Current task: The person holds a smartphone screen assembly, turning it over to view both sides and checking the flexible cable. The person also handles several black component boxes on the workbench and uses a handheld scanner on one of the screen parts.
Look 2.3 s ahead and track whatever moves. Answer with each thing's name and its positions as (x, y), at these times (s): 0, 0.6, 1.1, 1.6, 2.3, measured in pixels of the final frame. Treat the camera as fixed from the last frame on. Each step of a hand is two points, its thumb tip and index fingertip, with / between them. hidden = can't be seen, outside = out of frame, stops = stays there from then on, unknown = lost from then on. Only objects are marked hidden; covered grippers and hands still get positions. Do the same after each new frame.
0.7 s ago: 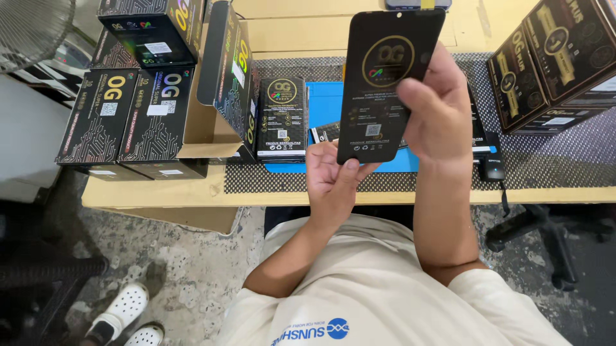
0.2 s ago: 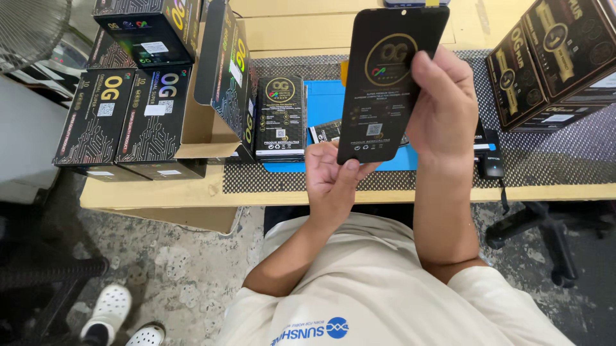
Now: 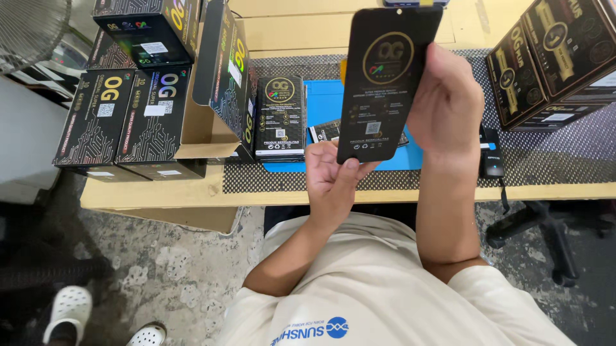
smartphone screen assembly with orange flex cable: (385, 83) (363, 65) (356, 45) (347, 51) (361, 62)
left hand: (351, 161)/(338, 150) (343, 148)/(326, 139) (378, 116)/(358, 67) (349, 108)/(374, 65) (351, 152)/(389, 67)
right hand: (437, 47)/(399, 36) (370, 126)/(366, 110) (356, 118)/(366, 87) (367, 136)/(415, 95) (368, 178)/(379, 164)

